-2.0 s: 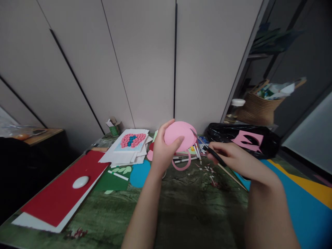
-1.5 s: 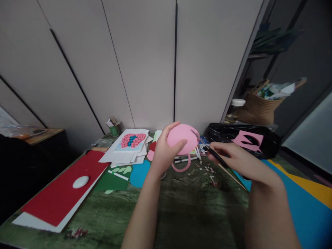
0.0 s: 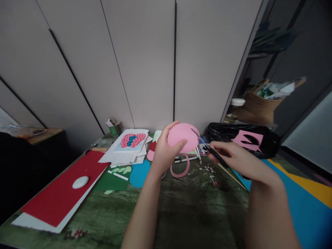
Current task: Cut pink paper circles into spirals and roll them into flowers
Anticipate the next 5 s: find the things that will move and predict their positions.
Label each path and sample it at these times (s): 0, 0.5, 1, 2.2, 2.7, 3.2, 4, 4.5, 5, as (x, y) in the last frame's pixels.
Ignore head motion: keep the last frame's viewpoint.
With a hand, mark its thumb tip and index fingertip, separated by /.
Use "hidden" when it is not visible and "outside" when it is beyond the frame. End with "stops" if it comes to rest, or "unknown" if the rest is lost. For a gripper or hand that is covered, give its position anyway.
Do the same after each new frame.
right hand: (207, 155)/(219, 160) (210, 153)/(218, 160) (209, 153)/(218, 160) (211, 155)/(223, 162) (212, 158)/(225, 162) (210, 159)/(221, 163) (210, 159)/(219, 163) (212, 156)/(222, 162) (214, 156)/(223, 163)

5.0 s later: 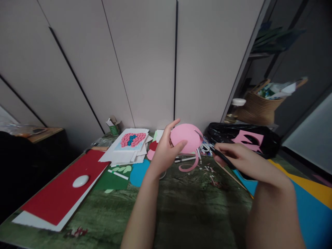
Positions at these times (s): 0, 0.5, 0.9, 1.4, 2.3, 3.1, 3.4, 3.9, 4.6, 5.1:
left hand: (186, 141)/(179, 120) (184, 139)/(177, 120) (186, 141)/(182, 122) (185, 140)/(180, 121) (183, 138)/(178, 121) (185, 140)/(181, 122) (184, 140)/(181, 122) (184, 138)/(179, 122) (186, 141)/(185, 125) (185, 141)/(183, 124)

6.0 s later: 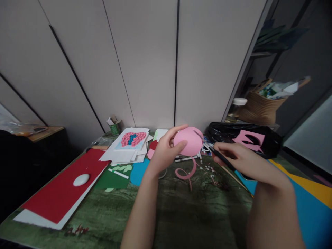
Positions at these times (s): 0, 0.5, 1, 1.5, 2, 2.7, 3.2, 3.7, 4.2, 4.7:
left hand: (187, 142)/(188, 127) (187, 141)/(186, 125) (185, 140)/(184, 125) (184, 138)/(183, 126) (187, 143)/(187, 129) (184, 140)/(182, 124) (183, 138)/(181, 126) (186, 142)/(186, 129) (185, 141)/(184, 128) (183, 139)/(183, 127)

